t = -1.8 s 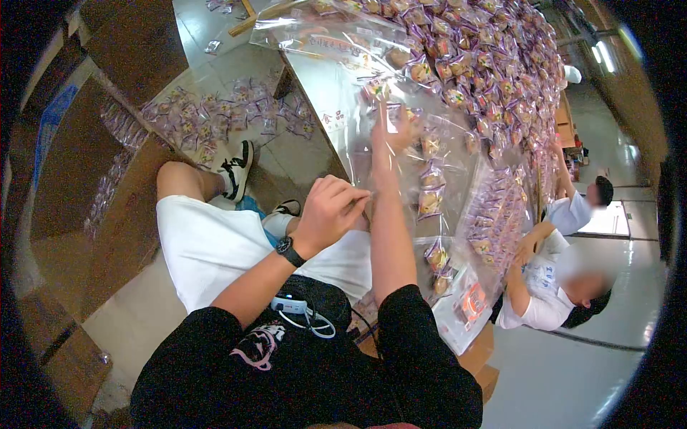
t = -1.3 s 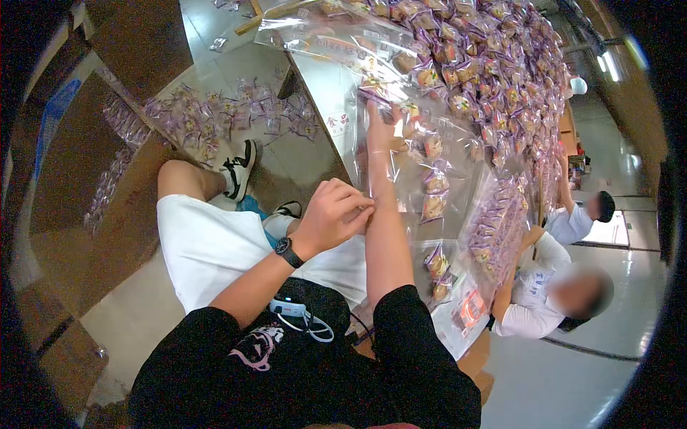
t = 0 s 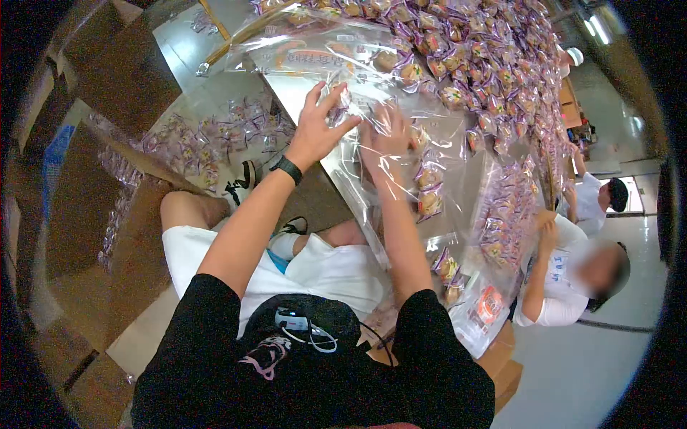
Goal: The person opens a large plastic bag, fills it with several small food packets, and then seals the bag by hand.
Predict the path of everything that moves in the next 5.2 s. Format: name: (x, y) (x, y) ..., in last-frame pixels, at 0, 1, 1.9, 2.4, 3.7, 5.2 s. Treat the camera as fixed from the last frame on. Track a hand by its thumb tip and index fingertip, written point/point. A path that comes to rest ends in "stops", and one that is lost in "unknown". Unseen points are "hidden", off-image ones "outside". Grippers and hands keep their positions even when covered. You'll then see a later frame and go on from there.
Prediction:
purple-edged wrapped pastry packet: (339, 107) (336, 96) (325, 113) (338, 104) (348, 92) (350, 93)
purple-edged wrapped pastry packet: (378, 116) (359, 97) (349, 105) (358, 101) (369, 100) (376, 99)
left hand: (358, 121)/(343, 86) (357, 119)/(319, 86) (326, 104)/(308, 86) (357, 106)/(316, 80) (337, 93)/(327, 96) (341, 106)/(334, 115)
right hand: (365, 127)/(377, 104) (351, 120)/(369, 94) (331, 130)/(371, 93) (344, 125)/(373, 104) (341, 117)/(378, 113) (352, 115)/(353, 102)

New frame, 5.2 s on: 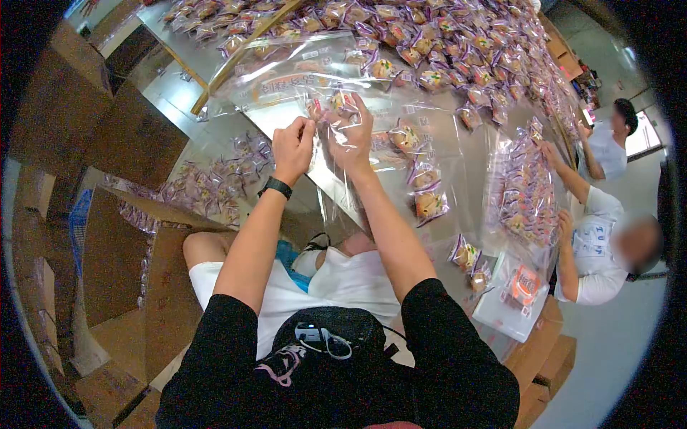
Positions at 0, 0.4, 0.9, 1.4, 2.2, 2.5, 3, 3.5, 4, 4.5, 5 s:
purple-edged wrapped pastry packet: (342, 106) (341, 109) (329, 105) stops
purple-edged wrapped pastry packet: (404, 137) (404, 137) (404, 137) (398, 129) (361, 109) (356, 106) (359, 104) (366, 106) (351, 106) stops
left hand: (314, 122)/(312, 132) (313, 124)/(312, 133) (301, 119)/(305, 130) (292, 119)/(301, 125) (297, 119)/(303, 125) (298, 119)/(303, 126) (301, 120)/(300, 134) (303, 119)/(300, 135) stops
right hand: (328, 127)/(324, 115) (336, 121)/(353, 103) (339, 126)/(356, 98) (383, 144)/(398, 123) (352, 119)/(368, 106) (346, 121)/(360, 104) (347, 125)/(374, 104) (357, 123)/(381, 102) (349, 122)/(358, 101) (335, 126)/(346, 100) (347, 116)/(357, 96)

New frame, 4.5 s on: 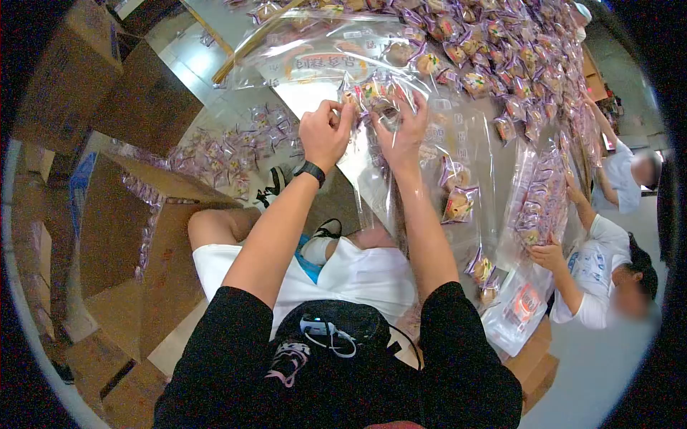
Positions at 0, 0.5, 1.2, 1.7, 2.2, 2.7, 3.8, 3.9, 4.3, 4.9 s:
large clear printed plastic bag: (416, 161) (414, 157) (410, 172) (412, 176) (413, 181) (413, 176) (426, 173) (427, 168) (424, 166) (419, 164)
purple-edged wrapped pastry packet: (458, 205) (458, 205) (465, 211) (469, 216) (425, 212) (406, 182) (425, 129) (426, 118) (424, 103) (417, 98)
right hand: (376, 117)/(394, 92) (391, 108)/(405, 90) (426, 192)/(446, 165) (458, 218)/(485, 198) (417, 227)/(428, 198) (402, 204)/(420, 173) (410, 135)/(430, 128) (409, 118)/(428, 114) (413, 117)/(431, 108) (385, 144)/(396, 131)

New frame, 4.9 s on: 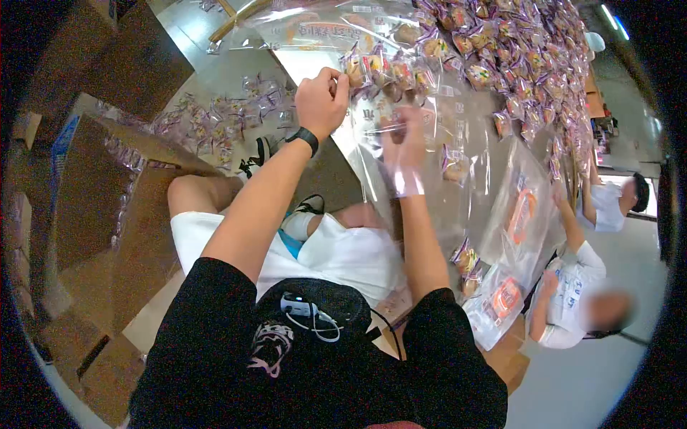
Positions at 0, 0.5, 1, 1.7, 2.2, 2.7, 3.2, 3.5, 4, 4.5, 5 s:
right hand: (382, 121)/(395, 109) (349, 87)/(353, 64) (352, 88)/(368, 66) (376, 93)/(389, 80) (374, 85)/(386, 80) (399, 93)/(421, 78) (388, 87)/(411, 77) (370, 88)/(394, 80) (372, 90)/(390, 73) (404, 93)/(432, 81) (418, 87)/(429, 79)

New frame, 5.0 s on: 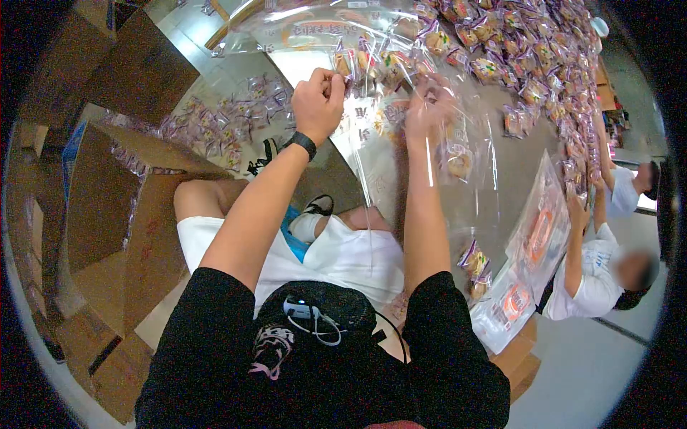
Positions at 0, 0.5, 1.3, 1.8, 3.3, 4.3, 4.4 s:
large clear printed plastic bag: (421, 150) (420, 149) (415, 152) (414, 153) (388, 185) (394, 169) (393, 170)
purple-edged wrapped pastry packet: (343, 61) (343, 62) (343, 63) (338, 64) (349, 74) stops
purple-edged wrapped pastry packet: (364, 61) (364, 61) (364, 61) (364, 61) (364, 61) (364, 61) (369, 78)
purple-edged wrapped pastry packet: (393, 66) (389, 61) (387, 69) (387, 69) (387, 69) (387, 69) (388, 83)
purple-edged wrapped pastry packet: (424, 77) (414, 69) (426, 107) stops
purple-edged wrapped pastry packet: (458, 161) (458, 161) (458, 161) (450, 167) (434, 128) (433, 113) (434, 116)
left hand: (340, 76)/(334, 82) (339, 75)/(334, 81) (328, 71)/(325, 80) (327, 71)/(324, 78) (368, 316)/(373, 307) (399, 142)/(404, 114) (396, 119)/(404, 91)
right hand: (420, 84)/(432, 74) (401, 82)/(418, 71) (394, 115)/(432, 85) (439, 179)/(456, 154) (413, 131)/(446, 119) (420, 119)/(440, 109) (421, 123)/(438, 114)

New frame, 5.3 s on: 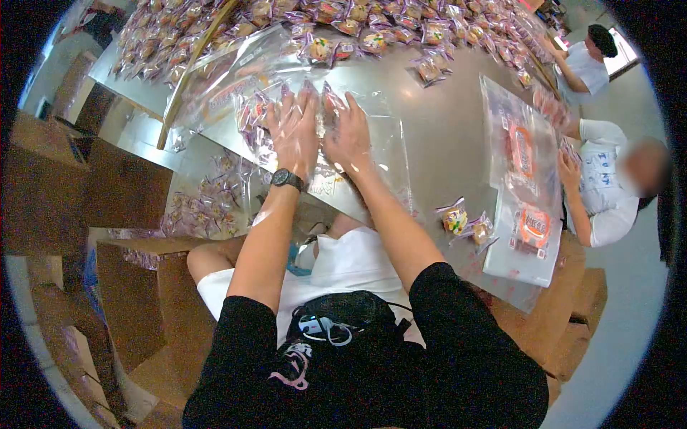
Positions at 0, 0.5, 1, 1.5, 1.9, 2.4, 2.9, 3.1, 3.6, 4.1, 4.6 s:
large clear printed plastic bag: (324, 166) (319, 171) (317, 173) (324, 172) (321, 173) (329, 173) (329, 168) (326, 168) (328, 153) (326, 155) (316, 149)
purple-edged wrapped pastry packet: (318, 49) (318, 49) (318, 49) (318, 49) (318, 49) (318, 49) (318, 49) (318, 49) (318, 49) (318, 49) (333, 44)
left hand: (309, 121)/(310, 94) (313, 145)/(302, 126) (280, 119)/(251, 111) (284, 121)/(266, 124) (326, 119)/(323, 97) (328, 120)/(329, 100) (327, 119)/(324, 98) (327, 119)/(325, 98) (328, 116)/(322, 90) (327, 117)/(319, 96) (334, 118)/(331, 88)
right hand: (330, 119)/(339, 93) (322, 127)/(330, 102) (325, 132)/(321, 106) (330, 124)/(334, 107) (327, 123)/(337, 101) (351, 110)/(356, 91) (349, 105)/(360, 80) (351, 113)/(371, 86) (311, 262)/(300, 226) (329, 60)/(354, 13) (325, 57)/(337, 36)

